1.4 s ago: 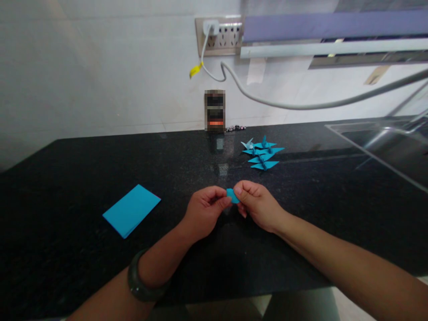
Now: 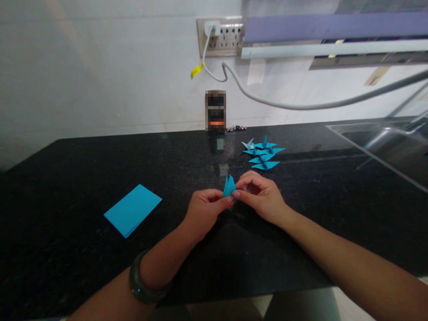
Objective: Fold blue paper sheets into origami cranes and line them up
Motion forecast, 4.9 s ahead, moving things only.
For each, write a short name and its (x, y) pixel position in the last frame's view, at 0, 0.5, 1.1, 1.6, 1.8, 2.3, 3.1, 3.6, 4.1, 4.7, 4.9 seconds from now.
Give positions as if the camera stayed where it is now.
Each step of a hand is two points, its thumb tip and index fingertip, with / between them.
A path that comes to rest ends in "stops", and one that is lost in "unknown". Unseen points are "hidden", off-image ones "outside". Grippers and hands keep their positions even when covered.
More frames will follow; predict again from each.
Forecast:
left hand: (235, 199)/(233, 203) (234, 197)/(235, 200) (230, 190)/(230, 198) (228, 191)/(229, 200) (229, 192)/(230, 200) (231, 193)/(231, 199) (235, 200)/(233, 192) (236, 201)/(231, 193) (229, 195)/(230, 187) (233, 195)/(232, 190) (233, 196)/(231, 191)
right hand: (234, 194)/(237, 190) (237, 200)/(228, 198) (238, 205)/(226, 209) (230, 197)/(235, 191) (230, 196)/(238, 197) (231, 198)/(239, 205) (231, 195)/(239, 188) (233, 198)/(234, 197) (237, 197)/(233, 199) (234, 194)/(233, 192) (231, 199)/(233, 197)

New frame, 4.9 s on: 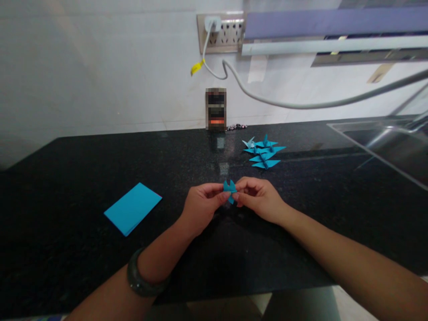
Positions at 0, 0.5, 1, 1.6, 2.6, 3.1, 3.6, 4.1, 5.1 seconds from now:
blue origami crane: (230, 190) (232, 190) (232, 193) (229, 193) (228, 196) (227, 196) (225, 193) (223, 192) (228, 198)
left hand: (233, 194)/(231, 189) (234, 196)/(233, 187) (230, 194)/(230, 197) (231, 189)/(230, 198) (235, 197)/(236, 196) (234, 194)/(233, 196) (234, 194)/(231, 195) (234, 192)/(229, 198) (235, 193)/(223, 186)
right hand: (232, 197)/(233, 195) (233, 191)/(235, 197) (232, 196)/(242, 203) (235, 190)/(234, 189) (237, 196)/(236, 196) (239, 197)/(236, 200) (238, 199)/(235, 203) (237, 203)/(235, 207) (229, 206)/(231, 197)

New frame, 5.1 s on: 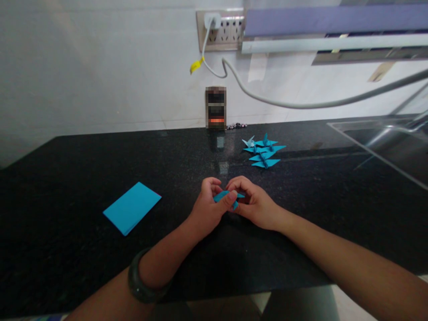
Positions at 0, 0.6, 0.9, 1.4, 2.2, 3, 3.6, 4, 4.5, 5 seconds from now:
blue origami crane: (227, 198) (230, 196) (231, 195) (231, 193) (233, 192) (232, 191) (231, 186) (232, 183) (232, 181) (229, 189)
left hand: (235, 192)/(222, 186) (233, 193)/(228, 202) (231, 190)/(226, 202) (229, 188)/(223, 200) (230, 188)/(225, 199) (229, 189)/(225, 202) (228, 188)/(227, 199) (224, 186)/(223, 199) (220, 183)/(219, 193) (218, 178)/(223, 196)
right hand: (228, 205)/(230, 197) (229, 197)/(234, 199) (232, 195)/(236, 198) (234, 191)/(238, 197) (238, 190)/(241, 195) (239, 190)/(238, 195) (242, 184)/(243, 193) (243, 183)/(245, 190) (245, 182)/(246, 189) (238, 185)/(242, 194)

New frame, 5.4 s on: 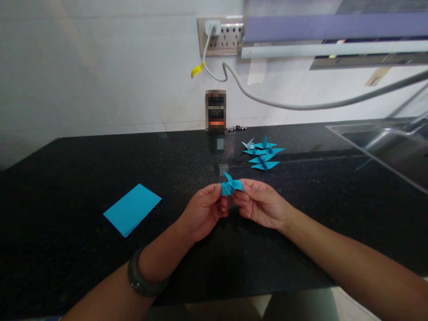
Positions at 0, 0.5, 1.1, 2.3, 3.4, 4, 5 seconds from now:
blue origami crane: (231, 186) (232, 184) (235, 181) (270, 174) (274, 177) stops
blue paper sheet: (132, 210) (132, 210) (132, 210) (132, 210) (142, 200) (136, 200) (135, 196)
left hand: (224, 187)/(224, 197) (223, 185)/(222, 196) (220, 184)/(219, 194) (209, 174)/(211, 185) (151, 217)/(141, 216) (138, 208)/(132, 217) (140, 201)/(131, 210)
right hand: (243, 187)/(243, 192) (247, 184)/(247, 189) (250, 179)/(252, 186) (279, 170)/(281, 175) (234, 216)/(233, 213) stops

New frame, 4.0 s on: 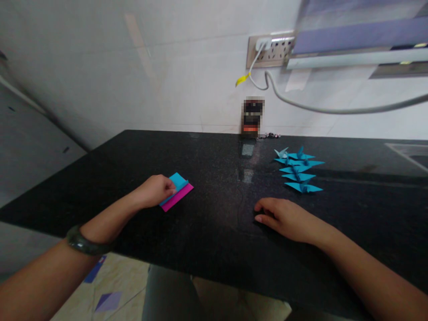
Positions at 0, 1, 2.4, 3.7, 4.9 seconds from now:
blue paper sheet: (176, 185) (176, 181) (264, 197) (262, 182) (261, 188)
left hand: (176, 191)/(171, 198) (178, 186)/(171, 191) (245, 170)/(255, 177) (257, 183)/(252, 181) (256, 186)/(253, 180)
right hand: (258, 217)/(257, 216) (257, 217)/(256, 214) (269, 192)/(267, 192) (272, 181)/(276, 186) (273, 181)/(276, 192)

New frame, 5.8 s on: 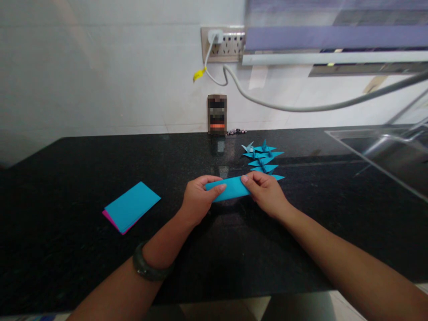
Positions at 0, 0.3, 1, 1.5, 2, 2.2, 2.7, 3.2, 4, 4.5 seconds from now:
blue paper sheet: (229, 188) (229, 188) (230, 198) (230, 199) (230, 198) (230, 199) (230, 197) (231, 198) (232, 194) (228, 193)
left hand: (226, 186)/(223, 182) (227, 186)/(222, 183) (226, 190)/(229, 191) (228, 191)/(229, 192) (228, 191)/(229, 192) (227, 191)/(229, 192) (226, 190)/(229, 189) (227, 190)/(230, 191) (226, 187)/(226, 191) (224, 188)/(222, 193)
right hand: (241, 177)/(246, 188) (242, 176)/(247, 188) (238, 185)/(241, 194) (237, 188)/(238, 193) (237, 187)/(238, 193) (237, 188)/(238, 193) (238, 186)/(239, 192) (238, 185)/(239, 190) (231, 192)/(234, 195) (235, 189)/(241, 194)

